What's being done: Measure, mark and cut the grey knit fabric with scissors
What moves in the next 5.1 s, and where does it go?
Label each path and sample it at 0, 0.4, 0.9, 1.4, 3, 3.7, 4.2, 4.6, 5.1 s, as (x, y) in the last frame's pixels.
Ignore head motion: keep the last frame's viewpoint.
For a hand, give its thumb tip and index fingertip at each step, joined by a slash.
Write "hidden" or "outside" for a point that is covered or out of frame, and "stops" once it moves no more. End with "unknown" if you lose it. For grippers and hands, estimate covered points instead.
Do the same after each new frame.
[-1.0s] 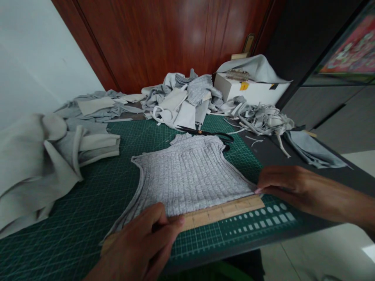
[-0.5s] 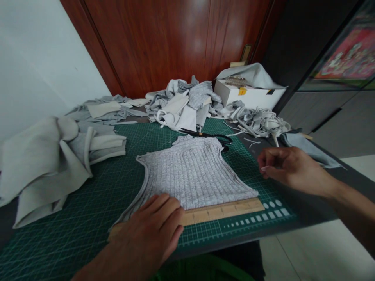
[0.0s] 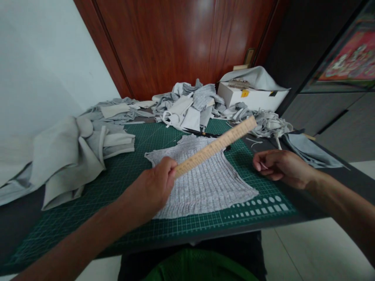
wooden ruler: (196, 159) (148, 132) (148, 145) (126, 154) (199, 184) (194, 206) (191, 218) (195, 222) (193, 203)
grey ribbed knit fabric panel: (193, 181) (193, 181) (190, 179) (185, 160) (186, 159) (186, 164) stops
left hand: (173, 171)/(175, 174) (159, 140)/(149, 139) (160, 155)/(148, 155) (142, 164)/(127, 170) (186, 187)/(196, 175) (172, 212)/(187, 203) (175, 211)/(189, 206) (173, 221)/(187, 211) (168, 208)/(188, 193)
right hand: (265, 169)/(262, 169) (244, 174)/(263, 177) (235, 175)/(239, 177) (217, 120)/(218, 121) (219, 162)/(223, 167) (201, 175)/(202, 174) (197, 179)/(201, 173) (195, 181)/(201, 172) (197, 174)/(203, 175)

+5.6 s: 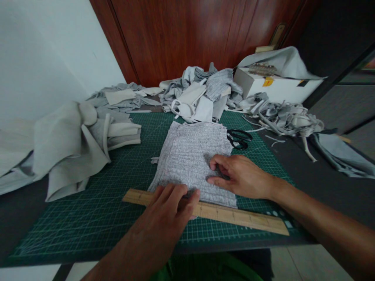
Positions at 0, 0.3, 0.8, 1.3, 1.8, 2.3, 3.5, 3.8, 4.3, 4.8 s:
wooden ruler: (203, 210) (203, 215) (203, 218) (200, 219) (200, 218) (203, 213) (205, 216) (202, 216) stops
left hand: (184, 210)/(200, 195) (185, 216)/(202, 203) (178, 232)/(196, 214) (180, 237)/(188, 220) (173, 231)/(189, 217) (184, 230)/(198, 213) (187, 225)/(201, 210) (186, 236)/(199, 217) (188, 234)/(198, 220) (187, 232)/(197, 217)
right hand: (208, 181)/(213, 171) (209, 180)/(213, 172) (208, 180)/(213, 172) (208, 181)/(214, 173) (206, 188)/(213, 172) (206, 188)/(213, 172) (205, 188)/(213, 172) (205, 188)/(213, 172) (206, 188)/(213, 173) (220, 165)/(208, 166)

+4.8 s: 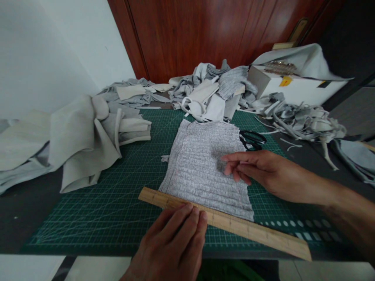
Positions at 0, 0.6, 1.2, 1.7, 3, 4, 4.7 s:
wooden ruler: (214, 219) (214, 219) (210, 221) (210, 217) (210, 215) (210, 220) (205, 220)
pink tailor's chalk: hidden (217, 182) (180, 190) (178, 183) (180, 187) (177, 191) (184, 197)
left hand: (199, 235)/(210, 220) (198, 238)/(208, 222) (196, 246)/(204, 222) (195, 245)/(203, 221) (195, 245)/(201, 220) (194, 244)/(200, 217) (195, 243)/(201, 217)
right hand: (235, 168)/(221, 168) (208, 190)/(199, 167) (182, 189)/(182, 201) (181, 184)/(181, 187) (180, 188)/(182, 190) (181, 193)/(186, 202) (190, 203)/(194, 211)

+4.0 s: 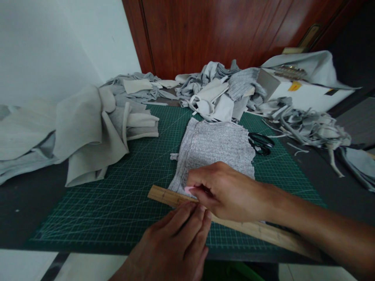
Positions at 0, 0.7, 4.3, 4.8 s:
pink tailor's chalk: (189, 190) (196, 196) (259, 217) (258, 216)
left hand: (206, 244)/(212, 217) (206, 243)/(212, 216) (196, 228)/(223, 212) (193, 226)/(223, 212)
right hand: (193, 192)/(200, 201) (202, 202)/(207, 210) (266, 223)/(261, 232) (267, 222)/(266, 233)

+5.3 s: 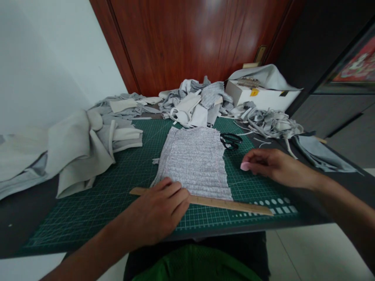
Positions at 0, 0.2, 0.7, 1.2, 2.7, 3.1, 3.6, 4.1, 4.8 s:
wooden ruler: (199, 201) (197, 188) (143, 120) (144, 134) stops
grey ribbed knit fabric panel: (192, 162) (192, 162) (192, 162) (191, 165) (192, 166) (193, 165) (196, 161) (203, 146) (148, 57)
pink tailor's chalk: (245, 166) (249, 159) (247, 156) stops
black scissors: (227, 140) (227, 140) (227, 140) (224, 140) (233, 119) (237, 117) (237, 115) (246, 107) (198, 126)
left hand: (185, 206)/(188, 203) (180, 185)/(181, 191) (138, 120)/(140, 122) (172, 141)/(159, 153) (179, 148)/(174, 147) (173, 157)/(156, 162) (179, 148)/(182, 146) (198, 127)/(207, 125) (163, 63)/(154, 45)
right hand: (242, 167)/(243, 169) (244, 159)/(247, 160) (242, 142)/(241, 143) (230, 144)/(223, 137) (227, 129)/(233, 129) (234, 133)/(233, 127) (234, 133)/(235, 125) (237, 124)/(237, 116) (193, 145)/(192, 146)

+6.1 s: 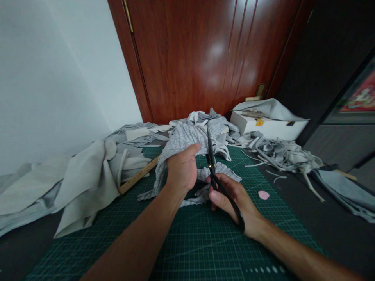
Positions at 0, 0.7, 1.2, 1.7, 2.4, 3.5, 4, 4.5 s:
left hand: (202, 143)/(192, 129) (206, 143)/(191, 129) (205, 142)/(189, 127) (204, 141)/(187, 125) (198, 138)/(185, 126) (198, 140)/(191, 125) stops
right hand: (207, 195)/(208, 187) (207, 194)/(210, 188) (205, 197)/(210, 192) (205, 196)/(210, 193) (202, 199)/(209, 193) (202, 204)/(207, 195) (204, 207)/(207, 195) (207, 203)/(209, 191)

